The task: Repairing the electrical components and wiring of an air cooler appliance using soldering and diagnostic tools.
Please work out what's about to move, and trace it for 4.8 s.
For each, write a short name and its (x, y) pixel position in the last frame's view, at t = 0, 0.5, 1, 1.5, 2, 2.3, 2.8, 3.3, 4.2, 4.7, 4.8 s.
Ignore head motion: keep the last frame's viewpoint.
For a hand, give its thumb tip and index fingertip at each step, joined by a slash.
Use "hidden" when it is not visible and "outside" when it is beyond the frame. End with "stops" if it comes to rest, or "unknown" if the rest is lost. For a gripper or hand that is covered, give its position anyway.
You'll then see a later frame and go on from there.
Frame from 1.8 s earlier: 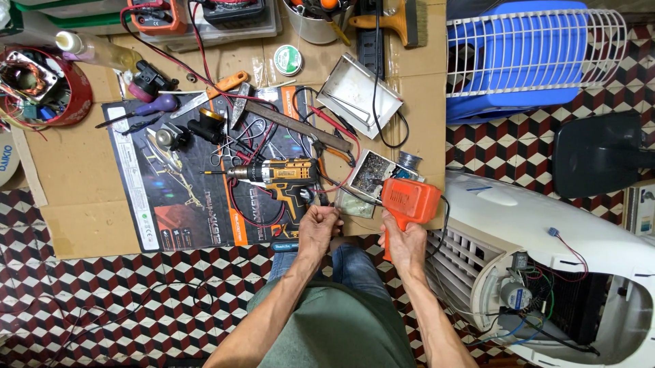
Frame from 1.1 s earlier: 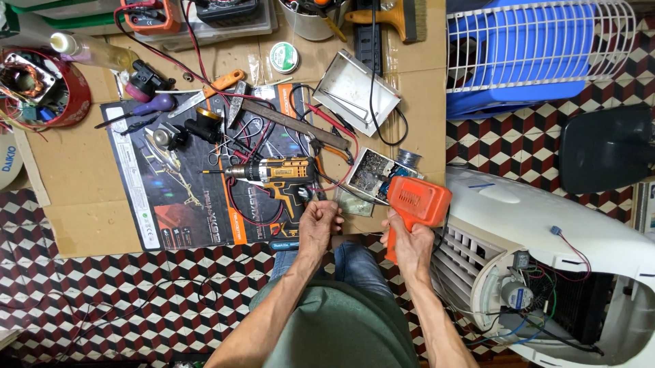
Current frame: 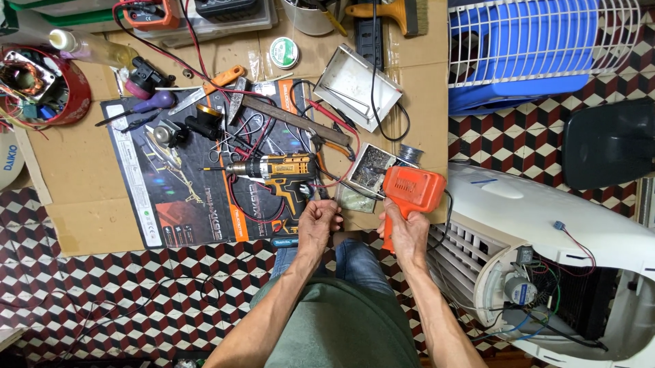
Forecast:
orange soldering gun: (412, 192) (422, 192) (416, 188) (415, 188) (416, 189) (422, 189) (414, 183) (417, 178) (417, 178) (430, 202) (433, 213)
left hand: (333, 204)/(334, 206) (332, 203)/(333, 205) (333, 204)/(333, 205) (333, 204)/(333, 205) (333, 204)/(333, 206) (334, 202)/(334, 204) (333, 203)/(333, 205) (336, 203)/(336, 204) (346, 190)/(352, 187) (352, 178)/(354, 173) (353, 179)/(355, 176)
right hand: (387, 202)/(382, 210) (397, 200)/(391, 202) (390, 198)/(386, 207) (390, 198)/(385, 208) (391, 199)/(387, 206) (395, 199)/(391, 199) (390, 194)/(385, 200) (392, 189)/(387, 196) (391, 187)/(386, 191) (404, 213)/(398, 211) (405, 221)/(405, 212)

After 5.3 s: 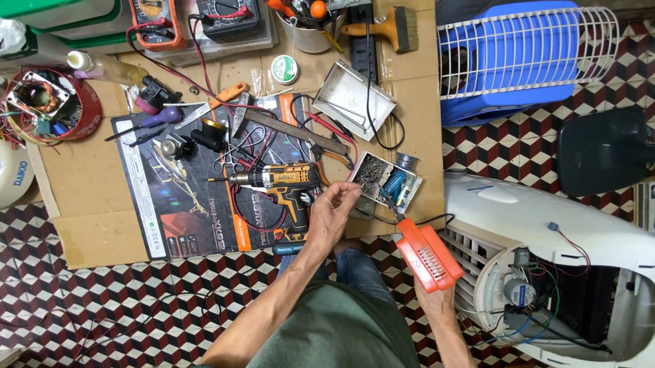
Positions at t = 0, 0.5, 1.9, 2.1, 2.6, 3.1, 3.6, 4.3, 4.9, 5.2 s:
orange soldering gun: (428, 256) (431, 254) (467, 205) (470, 200) (473, 197) (472, 197) stops
left hand: (358, 193)/(360, 189) (365, 194)/(365, 190) (396, 165)/(397, 165) (402, 157)/(403, 157) (405, 154)/(404, 155) stops
right hand: (421, 269)/(417, 265) (421, 265)/(417, 258) (444, 208)/(433, 203) (447, 201)/(435, 197) (453, 197)/(438, 193) (452, 196)/(436, 194) stops

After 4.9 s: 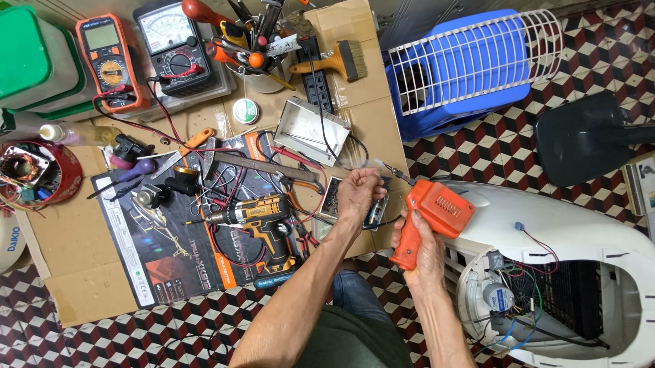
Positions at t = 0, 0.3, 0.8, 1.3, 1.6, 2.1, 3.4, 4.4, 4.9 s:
orange soldering gun: (437, 210) (437, 210) (438, 212) (448, 222) (450, 218) (422, 173) (420, 171) stops
shallow white tray: (312, 131) (312, 131) (312, 131) (312, 131) (312, 131) (315, 127) (285, 120) stops
left hand: (377, 173)/(377, 174) (377, 173)/(377, 174) (376, 173)/(377, 174) (321, 197)/(316, 191) (318, 212)/(316, 208) (353, 178)/(357, 170) (294, 191)/(290, 178) (340, 230)/(337, 216) (340, 230)/(335, 214)
right hand: (417, 213)/(405, 212) (417, 213)/(407, 212) (418, 214)/(409, 212) (419, 231)/(411, 226) (422, 227)/(414, 224) (402, 185)/(399, 185) (399, 184)/(397, 182) stops

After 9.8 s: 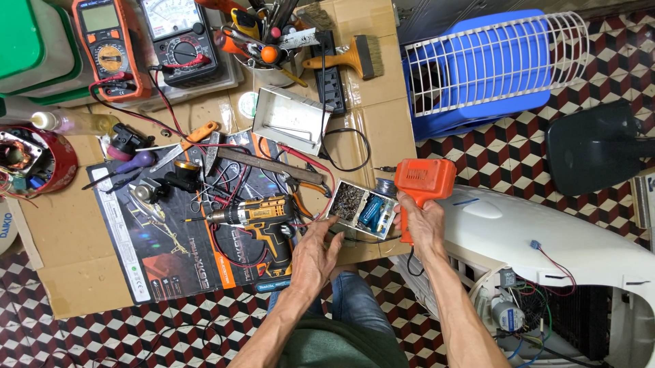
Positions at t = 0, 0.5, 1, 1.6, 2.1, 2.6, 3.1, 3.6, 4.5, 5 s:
orange soldering gun: (424, 181) (424, 183) (424, 182) (430, 192) (401, 223) (391, 213) (391, 221) (471, 224) (460, 324) outside
left hand: (341, 236)/(333, 217) (340, 237)/(333, 218) (340, 236)/(333, 217) (338, 238)/(330, 219) (333, 249)/(328, 231) (324, 256)/(318, 238) (326, 254)/(320, 237) (329, 251)/(324, 233) (353, 264)/(351, 244) (414, 320)/(414, 305)
right hand: (400, 195)/(400, 194) (401, 196)/(400, 196) (399, 196)/(400, 196) (407, 205)/(404, 202) (381, 242)/(378, 248) (372, 232)/(374, 238) (371, 241)/(372, 247) (438, 231)/(435, 227) (418, 298)/(426, 287) outside

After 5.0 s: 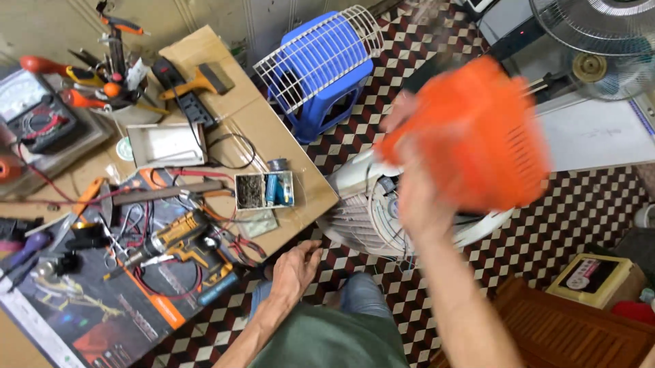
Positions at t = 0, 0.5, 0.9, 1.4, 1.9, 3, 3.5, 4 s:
orange soldering gun: (473, 138) (563, 85) (433, 125) (430, 116) (439, 140) (411, 146) (410, 146) (411, 151)
thin cooler wires: (396, 223) (391, 225) (382, 217) (376, 200) (367, 200) stops
left hand: (318, 251)/(317, 243) (386, 240)/(378, 233) (386, 228)/(371, 221) (376, 205)/(370, 207) (364, 208)/(363, 207) (365, 208)/(364, 206) stops
right hand: (411, 141)/(418, 104) (493, 101)/(514, 39) (416, 140)/(412, 121) (414, 141)/(416, 129) (429, 150)/(413, 138) (424, 172)/(409, 162) (423, 168)/(409, 159) (424, 172)/(406, 163)

